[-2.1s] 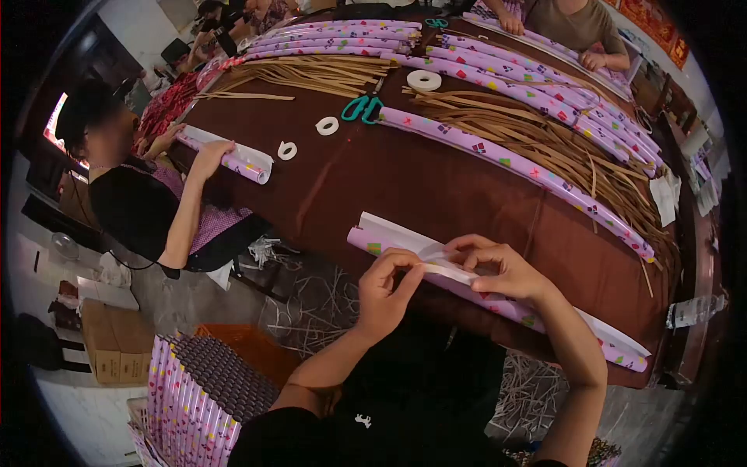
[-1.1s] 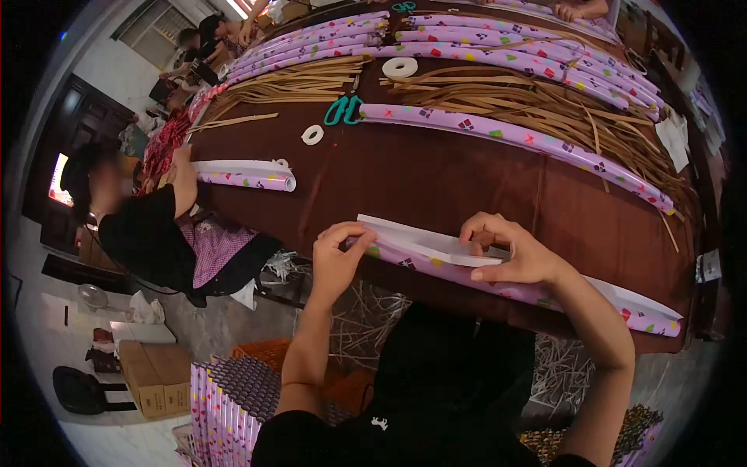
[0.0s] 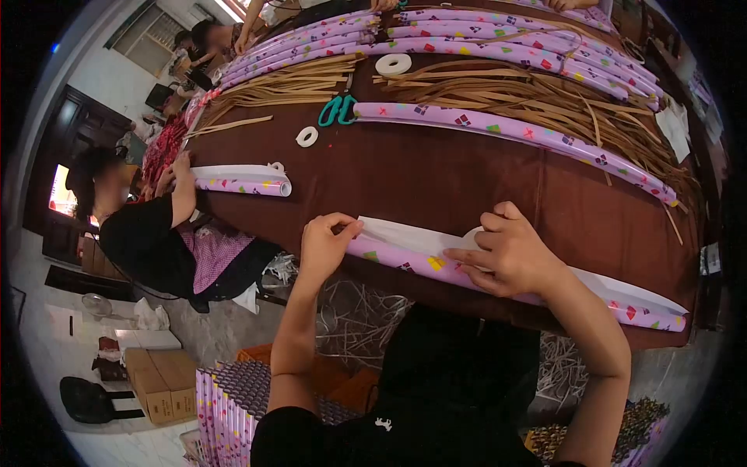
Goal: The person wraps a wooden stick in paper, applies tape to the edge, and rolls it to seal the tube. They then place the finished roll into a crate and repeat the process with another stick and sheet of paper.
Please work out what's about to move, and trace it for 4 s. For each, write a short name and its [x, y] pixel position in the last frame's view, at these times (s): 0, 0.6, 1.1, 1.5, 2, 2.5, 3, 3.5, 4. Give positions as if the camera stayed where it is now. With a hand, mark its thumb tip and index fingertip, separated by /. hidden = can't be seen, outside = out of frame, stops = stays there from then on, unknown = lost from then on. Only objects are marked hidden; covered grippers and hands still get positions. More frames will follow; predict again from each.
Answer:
white tape roll: [482, 243] [481, 239] [487, 241] [497, 234] [500, 232] [501, 227] [506, 231] [512, 235] [518, 240]
left hand: [358, 223]/[355, 225] [359, 221]/[352, 222] [358, 219]/[353, 222] [359, 218]/[352, 221] [362, 218]/[354, 221] [363, 218]/[352, 220] [364, 220]/[348, 220] [405, 246]/[410, 229] [446, 264]/[444, 243]
right hand: [472, 267]/[455, 257] [472, 260]/[448, 244] [476, 254]/[485, 238] [475, 245]/[483, 240] [478, 241]/[482, 234] [474, 241]/[481, 227] [476, 239]/[481, 227] [481, 239]/[482, 230] [499, 244]/[517, 217]

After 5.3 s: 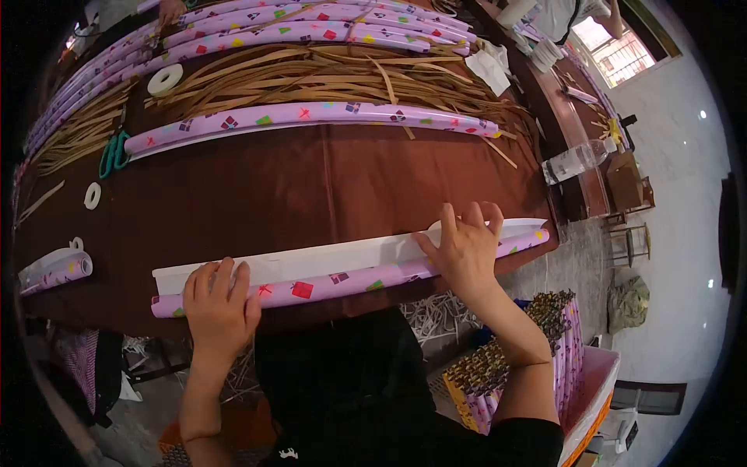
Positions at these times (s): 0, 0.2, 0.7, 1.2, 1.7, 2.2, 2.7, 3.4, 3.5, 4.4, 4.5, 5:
purple patterned wrapping paper sheet: [364, 270] [354, 272] [350, 269] [385, 266] [386, 265] [387, 264] [369, 271] [355, 272] [362, 272] [386, 266] stops
white tape roll: [447, 231] [442, 232] [442, 233] [546, 227] hidden hidden hidden [488, 227] [508, 226] hidden hidden hidden
left hand: [254, 295]/[240, 266] [293, 291]/[273, 263] [422, 272]/[407, 256] [421, 275]/[407, 247] [419, 275]/[406, 246] [420, 274]/[405, 248] [385, 285]/[370, 257] [461, 259]/[448, 240] [462, 259]/[450, 237] [461, 259]/[450, 234] [461, 259]/[450, 234] [471, 242]/[462, 230]
right hand: [422, 233]/[444, 207] [419, 233]/[442, 206] [418, 235]/[442, 208] [516, 230]/[533, 215] [499, 226]/[523, 204] [494, 224]/[518, 202] [473, 227]/[491, 208] [475, 234]/[496, 207] [498, 234]/[515, 209] [514, 221]/[537, 203] [514, 220]/[536, 205] [511, 221]/[530, 203]

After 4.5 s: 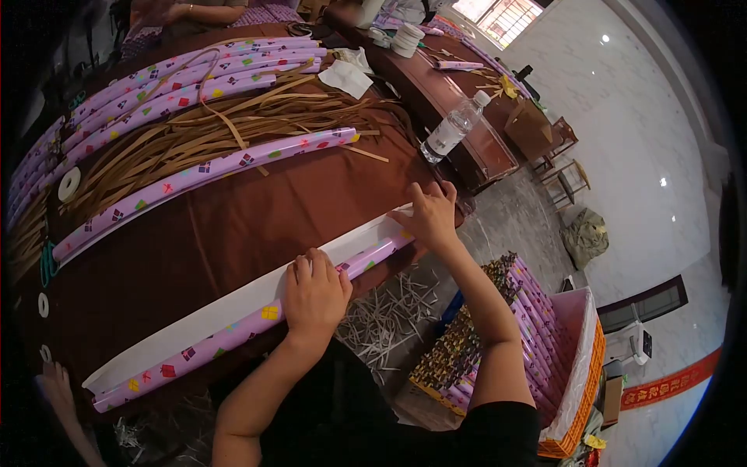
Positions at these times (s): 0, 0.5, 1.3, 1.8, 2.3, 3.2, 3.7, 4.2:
purple patterned wrapping paper sheet: [274, 301] [274, 296] [286, 292] [291, 284] [298, 278] [289, 284] [287, 282] [279, 290]
left hand: [339, 272]/[319, 253] [350, 252]/[340, 243] [389, 218]/[382, 212] [400, 212]/[391, 210] stops
right hand: [394, 214]/[412, 190] [392, 215]/[405, 191] [411, 214]/[431, 194] [410, 211]/[429, 196] [413, 213]/[411, 203] [414, 216]/[414, 212] stops

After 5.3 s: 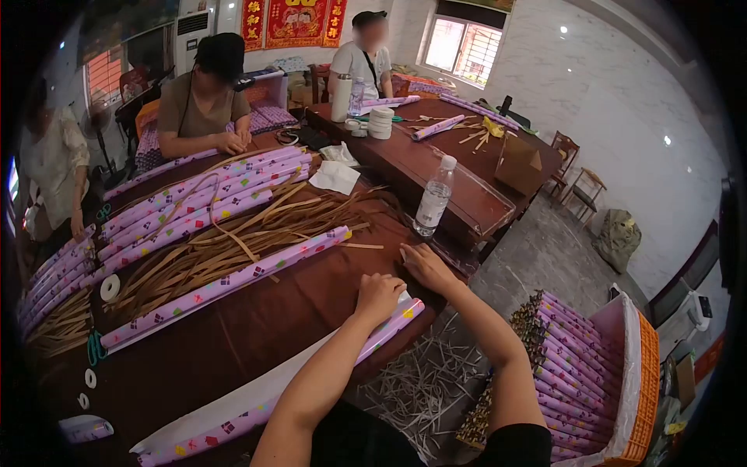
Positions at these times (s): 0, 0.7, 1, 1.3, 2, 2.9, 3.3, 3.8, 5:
purple patterned wrapping paper sheet: [298, 376] [268, 396] [273, 390] [266, 385] [263, 390] [268, 379] [267, 385] [244, 398] [251, 396]
left hand: [403, 287]/[401, 288] [381, 248]/[389, 250] [426, 288]/[421, 287] [323, 392]/[311, 377] [210, 442]/[200, 423] [214, 434]/[200, 417] [215, 434]/[201, 412] [215, 436]/[201, 420] [145, 432]/[122, 417]
right hand: [407, 265]/[404, 241] [370, 364]/[357, 340] [373, 356]/[364, 341] [379, 345]/[371, 329] [353, 376]/[336, 349] [302, 381]/[290, 367] [293, 392]/[282, 371] [156, 428]/[148, 418] [152, 434]/[149, 428]

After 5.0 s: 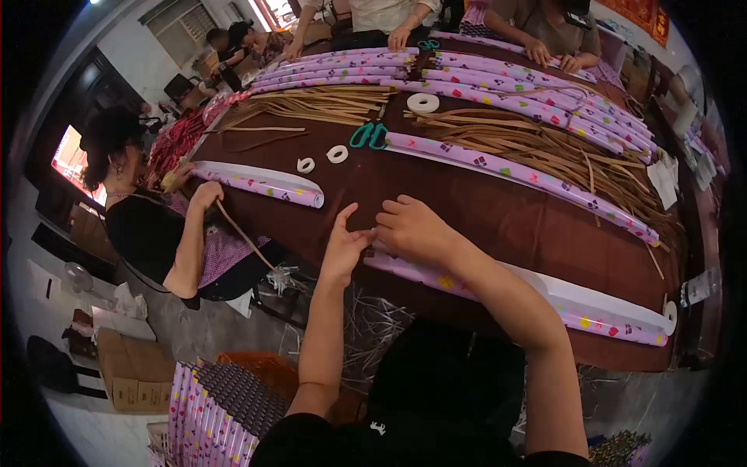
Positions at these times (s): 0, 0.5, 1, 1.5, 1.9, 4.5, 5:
purple patterned wrapping paper sheet: [519, 294] [518, 294] [519, 292] [519, 292] [519, 292] hidden [555, 299]
white tape backing strip: hidden hidden hidden [379, 226] [386, 211] hidden hidden
right hand: [385, 243]/[389, 237] [387, 239]/[394, 236] [387, 236]/[391, 233] [384, 230]/[390, 227] [390, 214]/[395, 210] unknown

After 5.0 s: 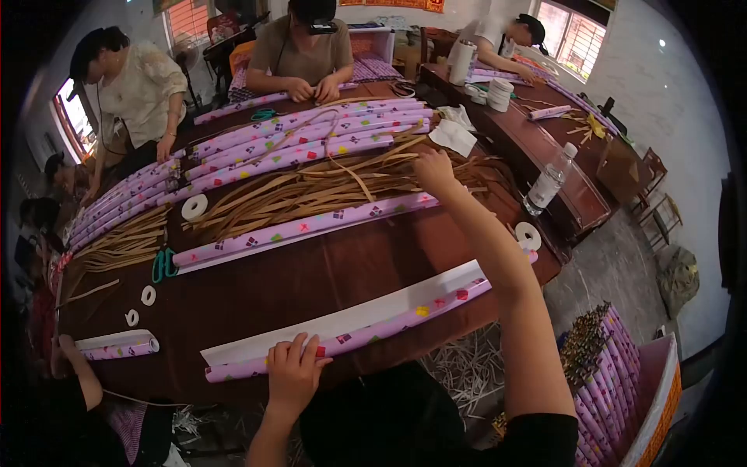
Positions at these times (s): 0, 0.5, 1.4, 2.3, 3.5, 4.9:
purple patterned wrapping paper sheet: [379, 319] [376, 321] [372, 325] [326, 339] [332, 338] [339, 333]
long flat brown strip: hidden [351, 130] hidden [306, 348] [285, 369] [296, 355]
left hand: [325, 360]/[314, 340] [328, 361]/[313, 340] [328, 361]/[314, 340] [262, 365]/[255, 358] [208, 363]/[202, 358] [207, 359]/[202, 353]
right hand: [415, 170]/[416, 169] [364, 149]/[368, 147] unknown

